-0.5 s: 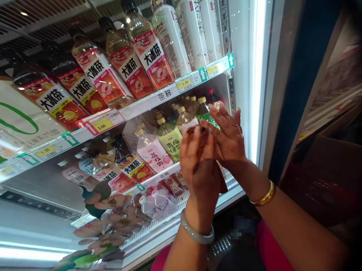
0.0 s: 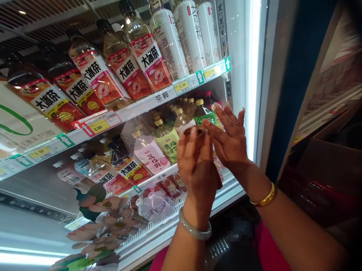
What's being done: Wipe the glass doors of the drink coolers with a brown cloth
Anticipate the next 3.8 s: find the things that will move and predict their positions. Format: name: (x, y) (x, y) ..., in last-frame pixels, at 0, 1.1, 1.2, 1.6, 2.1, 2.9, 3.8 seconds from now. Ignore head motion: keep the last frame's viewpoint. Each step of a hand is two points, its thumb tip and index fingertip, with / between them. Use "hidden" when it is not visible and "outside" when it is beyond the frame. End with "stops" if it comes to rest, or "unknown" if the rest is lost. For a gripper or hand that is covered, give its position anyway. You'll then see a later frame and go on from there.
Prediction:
brown cloth: (201, 149) (222, 120) (235, 120) (245, 115) (261, 107) (247, 137) (204, 170)
left hand: (206, 151)/(209, 135) (233, 130)/(240, 108) (242, 134)/(251, 115) (254, 129)/(265, 108) (267, 122)/(285, 96) (245, 146)/(262, 129) (203, 173)/(208, 162)
right hand: (213, 135)/(203, 120) (233, 125)/(237, 105) (237, 124)/(244, 103) (255, 115)/(262, 93) (251, 117)/(262, 95) (257, 122)/(263, 101) (210, 155)/(206, 140)

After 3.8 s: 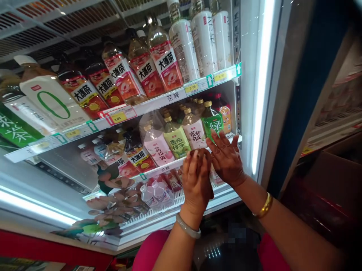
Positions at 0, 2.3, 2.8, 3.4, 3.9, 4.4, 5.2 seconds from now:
brown cloth: (203, 166) (137, 179) (138, 177) (146, 170) (125, 160) (70, 128) (82, 81)
left hand: (201, 169)/(206, 158) (146, 181)/(130, 170) (148, 176)/(129, 170) (149, 174)/(139, 161) (132, 162)/(114, 145) (89, 130)/(10, 86) (94, 87)/outside
right hand: (210, 153)/(207, 139) (169, 173)/(155, 166) (171, 171)/(160, 161) (162, 162)/(153, 157) (147, 143)/(131, 134) (139, 110)/(110, 89) (155, 86)/(123, 58)

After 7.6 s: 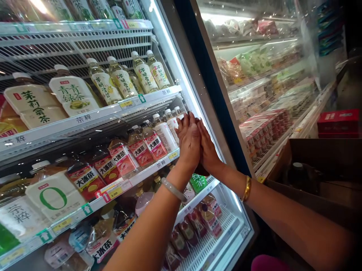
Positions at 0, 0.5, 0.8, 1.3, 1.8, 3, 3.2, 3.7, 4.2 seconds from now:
brown cloth: (196, 143) (194, 147) (196, 128) (189, 131) (191, 119) (199, 137) (205, 122) (205, 125) (202, 123)
left hand: (193, 126)/(192, 113) (182, 135)/(182, 115) (183, 134)/(183, 114) (185, 135)/(183, 116) (182, 134)/(183, 115) (183, 135)/(182, 116) (184, 135)/(183, 116) (185, 136)/(188, 116) (187, 136)/(187, 117)
right hand: (195, 141)/(197, 121) (194, 145)/(189, 128) (196, 127)/(193, 111) (192, 133)/(186, 118) (188, 120)/(183, 109) (201, 137)/(195, 128) (203, 122)/(199, 111) (203, 125)/(202, 114) (196, 126)/(194, 115)

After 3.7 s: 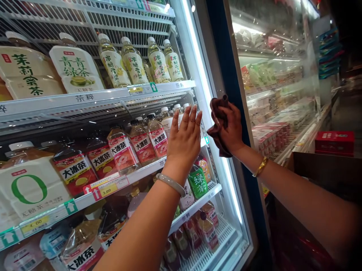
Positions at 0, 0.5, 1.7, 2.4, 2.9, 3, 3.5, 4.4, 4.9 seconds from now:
brown cloth: (219, 124) (218, 121) (210, 135) (224, 124) (217, 119) (212, 110) (212, 125) (206, 104) (198, 93)
left hand: (198, 133)/(205, 110) (200, 133)/(203, 112) (200, 134)/(203, 113) (197, 134)/(202, 112) (198, 134)/(200, 110) (199, 133)/(200, 110) (196, 129)/(196, 110) (193, 129)/(194, 110) (185, 118)/(182, 96)
right hand: (217, 123)/(218, 112) (209, 124)/(209, 112) (210, 137)/(203, 128) (219, 118)/(215, 108) (211, 119)/(207, 110) (206, 112)/(203, 102) (202, 110)/(206, 101) (199, 100)/(192, 88) (193, 90)/(185, 78)

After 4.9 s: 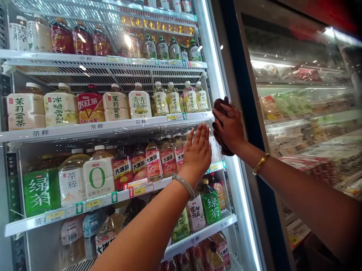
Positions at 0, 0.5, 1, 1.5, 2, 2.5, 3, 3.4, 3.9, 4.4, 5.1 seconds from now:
brown cloth: (221, 125) (215, 124) (200, 120) (192, 121) (185, 121) (189, 126) (173, 142) (163, 120) (165, 133) (158, 142) (144, 129)
left hand: (208, 144)/(208, 127) (198, 134)/(198, 117) (191, 133)/(189, 115) (181, 133)/(179, 115) (173, 134)/(170, 114) (160, 135)/(159, 114) (154, 136)/(152, 116) (152, 136)/(150, 116) (148, 145)/(146, 124) (138, 148)/(138, 126) (127, 148)/(126, 127)
right hand: (217, 123)/(212, 114) (210, 124)/(205, 113) (196, 121)/(190, 111) (188, 122)/(182, 112) (181, 123)/(173, 112) (183, 126)/(176, 117) (172, 147)/(161, 140) (159, 124)/(150, 111) (162, 138)/(152, 129) (156, 147)/(146, 140) (142, 138)/(129, 127)

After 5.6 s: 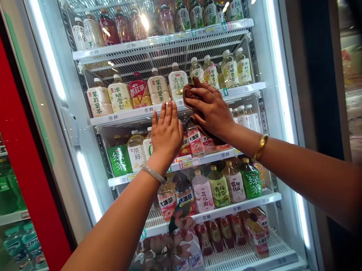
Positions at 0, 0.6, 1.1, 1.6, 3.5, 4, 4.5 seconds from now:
brown cloth: (196, 107) (178, 104) (172, 114) (184, 128) hidden (124, 128) (106, 106)
left hand: (179, 121)/(175, 102) (165, 122)/(159, 103) (163, 125)/(157, 107) (161, 126)/(154, 108) (144, 138)/(145, 130) (119, 142)/(122, 133) (94, 129)/(102, 119)
right hand: (192, 113)/(183, 103) (178, 117)/(169, 108) (171, 123)/(161, 110) (187, 136)/(176, 126) unknown

